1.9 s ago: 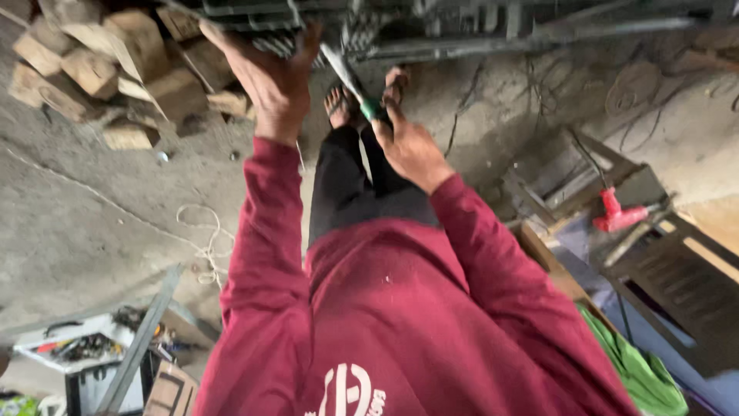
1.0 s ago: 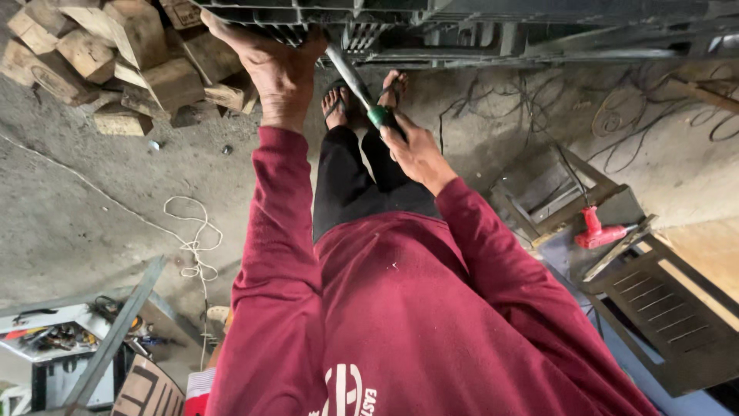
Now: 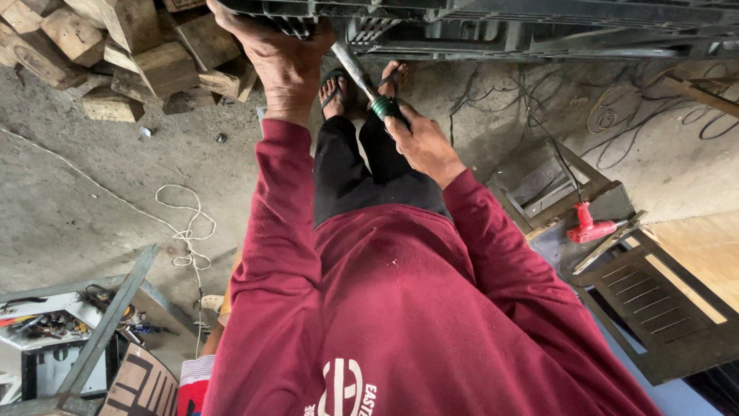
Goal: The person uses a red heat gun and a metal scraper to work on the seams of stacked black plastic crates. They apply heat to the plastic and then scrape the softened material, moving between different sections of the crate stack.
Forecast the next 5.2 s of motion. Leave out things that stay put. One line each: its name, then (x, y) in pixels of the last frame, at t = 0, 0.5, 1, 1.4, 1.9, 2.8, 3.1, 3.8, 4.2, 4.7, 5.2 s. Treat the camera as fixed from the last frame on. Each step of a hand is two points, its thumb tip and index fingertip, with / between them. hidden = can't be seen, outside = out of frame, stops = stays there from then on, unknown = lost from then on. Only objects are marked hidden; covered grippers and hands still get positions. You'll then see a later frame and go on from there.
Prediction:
green-handled metal scraper iron: (368, 88) (368, 86) (367, 88) (367, 93) (367, 96) (366, 89) (365, 90) (414, 122) (554, 95) (709, 295) (704, 288)
left hand: (325, 24)/outside (331, 28)/outside (319, 31)/outside (313, 30)/outside (313, 28)/outside (320, 25)/outside (311, 26)/outside (267, 41)/(200, 6) (491, 176)/(492, 145) (545, 183)/(541, 172) (493, 73)/(483, 75)
right hand: (389, 120)/(388, 109) (391, 118)/(401, 101) (388, 121)/(399, 98) (389, 127)/(389, 110) (388, 129)/(383, 114) (386, 119)/(395, 102) (384, 120)/(395, 98) (420, 175)/(428, 157) (501, 158)/(500, 141) (663, 299)/(663, 294) (661, 292)/(660, 292)

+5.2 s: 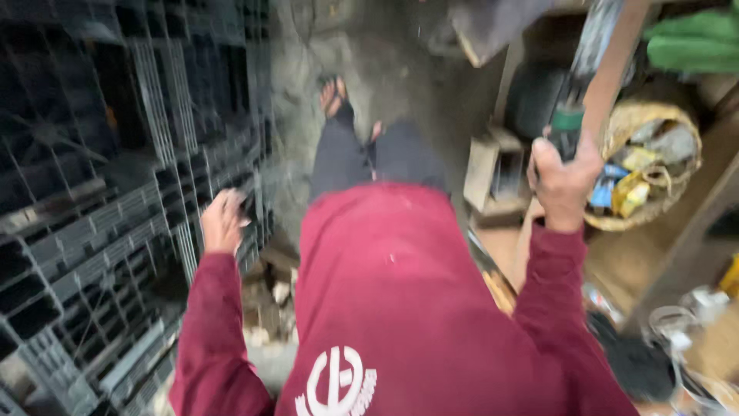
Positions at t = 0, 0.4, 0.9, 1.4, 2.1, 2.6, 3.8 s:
green-handled metal scraper iron: (577, 81) (575, 73) (522, 86) (494, 94) (594, 103) (590, 82) outside
red heat gun: (289, 230) (289, 230) (289, 230) (289, 230) (289, 230) (289, 230) (395, 157)
left hand: (239, 194)/(245, 195) (196, 305)/(189, 294) (183, 304)/(199, 304) (151, 345)/(164, 344) (326, 145)/(321, 135) (446, 16)/outside (382, 204)/(363, 182)
right hand: (542, 139)/(548, 136) (541, 126)/(551, 123) (510, 142)/(521, 132) (491, 143)/(502, 136) (558, 151)/(557, 148) (559, 119)/(553, 120) outside

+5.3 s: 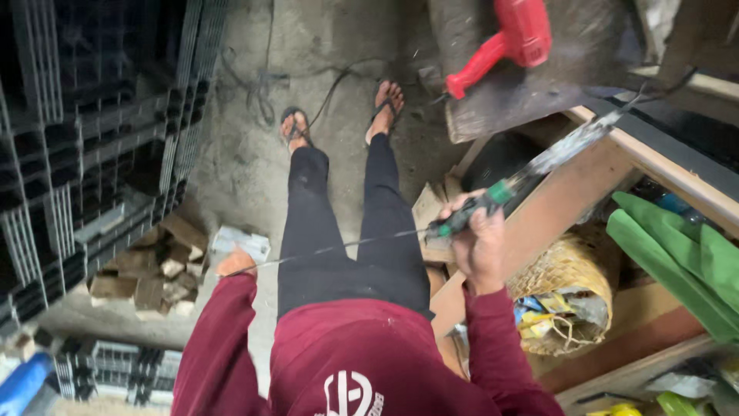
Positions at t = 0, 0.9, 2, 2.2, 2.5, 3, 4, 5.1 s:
green-handled metal scraper iron: (525, 173) (509, 192) hidden hidden outside (504, 84) (355, 128) (340, 136)
red heat gun: (516, 35) (516, 35) hidden hidden (200, 300) (281, 170) (242, 225) (252, 216)
left hand: (243, 248)/(231, 232) (429, 124)/(412, 71) (284, 266)/(277, 267) (280, 284)/(274, 285) (277, 261)/(272, 261) (369, 196)/(367, 193) (307, 244)/(302, 240) (307, 232)/(295, 231)
right hand: (481, 212)/(477, 198) (477, 220)/(477, 214) (606, 15)/outside outside outside (543, 132)/(541, 116) (382, 160)/(391, 159) (358, 155)/(374, 153)

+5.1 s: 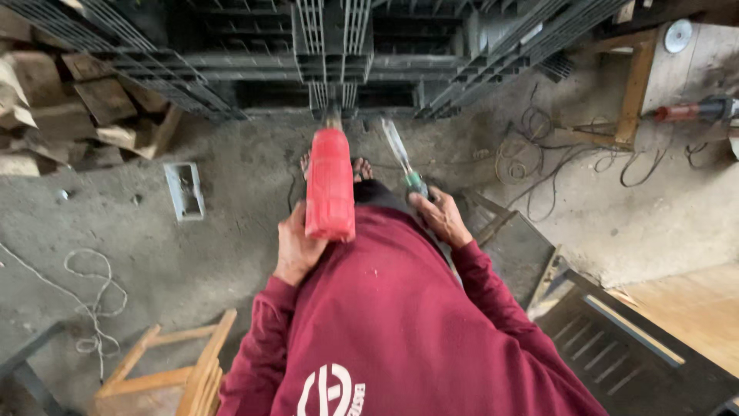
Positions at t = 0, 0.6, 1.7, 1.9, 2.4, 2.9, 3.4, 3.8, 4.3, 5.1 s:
green-handled metal scraper iron: (406, 166) (439, 163) (409, 156) (405, 156) (386, 149) (386, 137) (391, 124) (361, 124) (336, 132) (343, 116)
red heat gun: (330, 183) (318, 165) (319, 150) (313, 144) (304, 165) (346, 174) (313, 148) (269, 150) (258, 117) (251, 96)
left hand: (332, 222)/(317, 210) (327, 203)/(314, 179) (308, 189)/(299, 171) (303, 186)/(288, 169) (312, 220)/(289, 187) (337, 219)/(319, 186) (321, 202)/(291, 176) (288, 199)/(257, 175) (267, 167)/(243, 143) (269, 141)/(242, 125)
right hand: (412, 195)/(418, 201) (427, 206)/(435, 192) (397, 197)/(404, 194) (395, 198)/(401, 191) (397, 193)/(405, 184) (397, 176)/(404, 170) (400, 164)/(406, 157) (378, 162)/(388, 156) (352, 171)/(356, 172) (347, 153)/(351, 141)

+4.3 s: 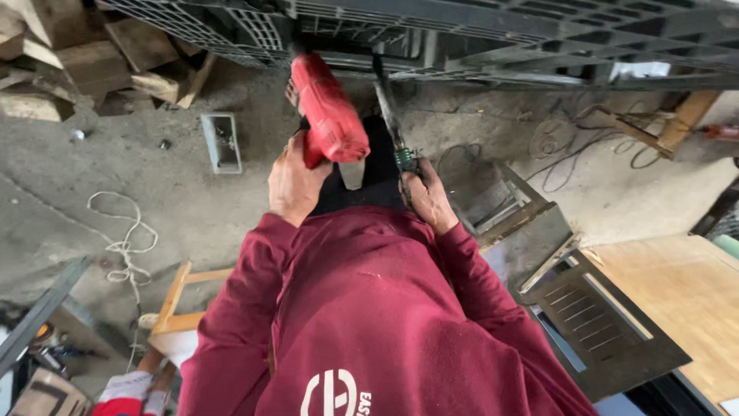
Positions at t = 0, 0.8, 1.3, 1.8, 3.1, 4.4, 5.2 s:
green-handled metal scraper iron: (395, 132) (404, 116) (399, 131) (394, 112) (208, 111) (180, 130) (184, 128)
red heat gun: (328, 107) (324, 83) (313, 60) (307, 50) (315, 78) (271, 34) (276, 31)
left hand: (330, 162)/(306, 131) (336, 136)/(306, 111) (336, 107)/(306, 92) (326, 87)/(317, 84) (338, 88)/(322, 82) (345, 80)/(320, 89) (339, 78)/(326, 90)
right hand: (405, 176)/(406, 175) (402, 156)/(405, 142) (410, 163)/(415, 152) (404, 149)/(413, 142) (278, 82)/(208, 59) (256, 93)/(173, 71) (258, 100)/(177, 78)

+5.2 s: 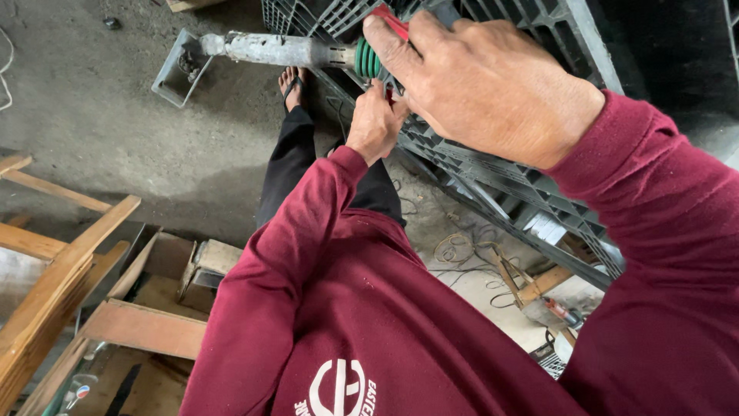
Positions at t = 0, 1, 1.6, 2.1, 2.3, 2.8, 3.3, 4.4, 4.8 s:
green-handled metal scraper iron: (335, 55) (336, 58) (337, 61) (432, 129) (479, 207) (420, 155) (417, 142) (412, 147) (411, 147)
red heat gun: (390, 25) (393, 24) (393, 26) (414, 51) (424, 53) (422, 67) (425, 71) (426, 71) (427, 65)
left hand: (409, 101)/(387, 99) (409, 99)/(389, 99) (410, 94)/(390, 98) (410, 107)/(406, 93) (424, 96)/(405, 84) (419, 108)/(399, 89) (420, 119)/(400, 101) (423, 115)/(402, 96) (425, 112)/(403, 93)
right hand: (413, 87)/(379, 18) (414, 90)/(380, 19) (412, 95)/(380, 20) (446, 192)/(462, 136) (465, 246)/(473, 228) (418, 189)/(433, 170) (415, 172)/(431, 147) (410, 178)/(423, 156) (410, 180)/(424, 158)

